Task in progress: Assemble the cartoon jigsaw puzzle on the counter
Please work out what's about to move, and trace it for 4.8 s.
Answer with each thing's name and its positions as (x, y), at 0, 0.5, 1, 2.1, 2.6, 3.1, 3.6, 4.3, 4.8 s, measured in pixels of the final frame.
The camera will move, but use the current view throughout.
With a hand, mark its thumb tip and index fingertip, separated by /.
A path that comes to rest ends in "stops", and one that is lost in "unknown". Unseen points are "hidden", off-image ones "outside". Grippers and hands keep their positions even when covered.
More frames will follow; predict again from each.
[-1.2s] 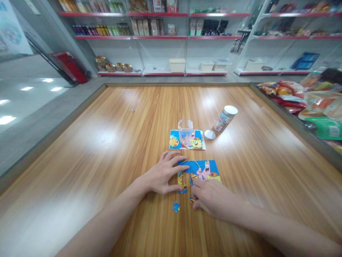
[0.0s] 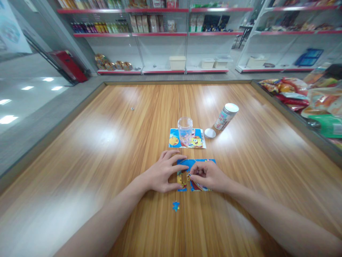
left hand: (182, 189)/(189, 169) (182, 190)/(189, 169) (182, 190)/(189, 169) (181, 190)/(189, 170) (180, 182)/(187, 167) (168, 163)/(170, 160) (170, 160)/(173, 159) (176, 178)/(180, 175) (176, 178)/(181, 175)
right hand: (191, 177)/(192, 178) (191, 177)/(192, 177) (191, 178)/(187, 177) (186, 178)/(184, 181) (190, 172)/(182, 170) (201, 158)/(194, 159) (196, 165)/(190, 163) (189, 171)/(185, 172) (189, 172)/(184, 172)

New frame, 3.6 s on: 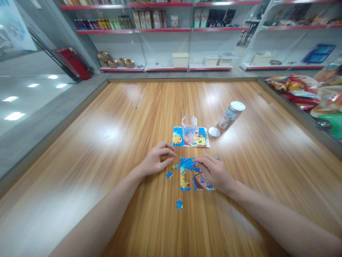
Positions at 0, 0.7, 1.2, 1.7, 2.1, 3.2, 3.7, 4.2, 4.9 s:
orange, white and blue puzzle piece: hidden hidden hidden hidden (187, 174) (189, 168) (199, 156) stops
left hand: (173, 159)/(176, 157) (179, 176)/(183, 174) (179, 177)/(184, 174) (180, 177)/(184, 173) (181, 177)/(183, 174) (180, 177)/(183, 174) (170, 153)/(174, 155) (167, 162)/(172, 160) (177, 161)/(175, 161)
right hand: (200, 164)/(194, 162) (192, 170)/(188, 171) (193, 172)/(187, 171) (195, 166)/(192, 165) (188, 176)/(187, 177) (193, 169)/(194, 171) (201, 159)/(201, 160) (200, 161)/(202, 165) (199, 163)/(199, 164)

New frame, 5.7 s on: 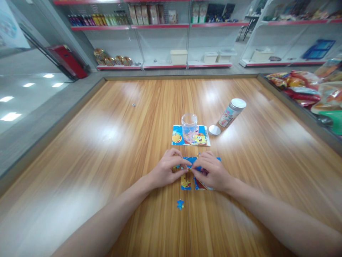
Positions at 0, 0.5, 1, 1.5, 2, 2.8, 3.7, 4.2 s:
yellow puzzle piece: (190, 168) (188, 169) (179, 160) (170, 161) hidden hidden hidden hidden
blue edge puzzle piece: (169, 174) (169, 174) (169, 174) (169, 174) (170, 175) (189, 185) (189, 187) (192, 188)
left hand: (187, 169)/(189, 167) (185, 169)/(188, 165) (176, 157)/(179, 159) (167, 155)/(170, 158) (168, 176)/(169, 176) (184, 181)/(186, 181) stops
right hand: (194, 170)/(195, 171) (193, 171)/(190, 168) (195, 168)/(193, 167) (199, 164)/(197, 164) (199, 165)/(197, 166) (197, 182)/(198, 184) (194, 185)/(196, 182) (203, 171)/(199, 170)

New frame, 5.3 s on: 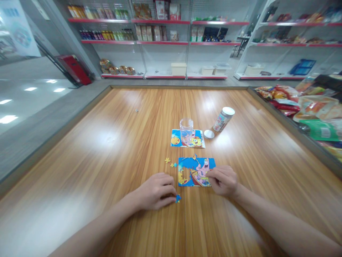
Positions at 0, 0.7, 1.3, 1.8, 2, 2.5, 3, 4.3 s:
blue puzzle piece with yellow tip: (178, 198) (178, 198) (177, 200) (182, 184) (182, 177) (182, 176) (184, 171) (183, 167)
left hand: (175, 200)/(175, 197) (170, 156)/(168, 159) (173, 169)/(173, 169) (179, 173)/(185, 171) (185, 181)/(188, 179) (180, 177)/(178, 181) (178, 174)/(184, 170) (179, 168)/(177, 174)
right hand: (211, 176)/(207, 178) (194, 180)/(190, 180) (182, 206)/(179, 200) (187, 187)/(186, 187) (188, 180)/(187, 180) (182, 181)/(184, 176) (189, 175)/(185, 170) (187, 172)/(185, 169)

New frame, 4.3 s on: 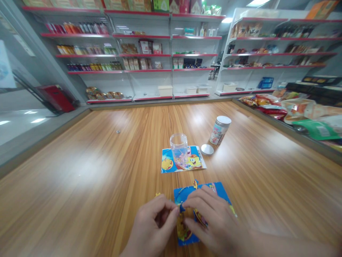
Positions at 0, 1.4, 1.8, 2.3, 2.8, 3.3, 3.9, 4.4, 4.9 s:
left hand: (176, 209)/(175, 220) (174, 214)/(183, 206) (174, 216)/(185, 213) (173, 217)/(183, 216) (175, 216)/(183, 208) (175, 216)/(182, 212) (175, 216)/(181, 199) (175, 214)/(181, 199) (175, 214)/(182, 202)
right hand: (190, 215)/(186, 211) (191, 213)/(187, 207) (190, 212)/(188, 208) (189, 213)/(187, 208) (190, 213)/(187, 207) (190, 214)/(189, 219) (189, 209)/(190, 214) (195, 207)/(193, 213) (197, 205)/(193, 212)

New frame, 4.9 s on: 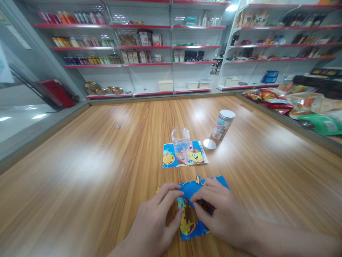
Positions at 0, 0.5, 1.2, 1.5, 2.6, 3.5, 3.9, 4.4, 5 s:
yellow puzzle piece: (158, 189) (158, 189) (158, 189) (158, 189) hidden (163, 190) (162, 189) (162, 189) (184, 210)
left hand: (177, 208)/(184, 197) (178, 210)/(186, 205) (179, 211)/(186, 209) (181, 213)/(191, 207) (162, 198)/(175, 194) (160, 194)/(163, 190) (160, 194)/(163, 190) (160, 192)/(163, 191) (179, 211)/(185, 205)
right hand: (199, 199)/(196, 207) (200, 200)/(195, 205) (198, 204)/(195, 207) (198, 205)/(196, 207) (205, 195)/(198, 195) (206, 201)/(201, 207) (206, 200)/(201, 206) (206, 201)/(202, 208) (193, 219)/(188, 216)

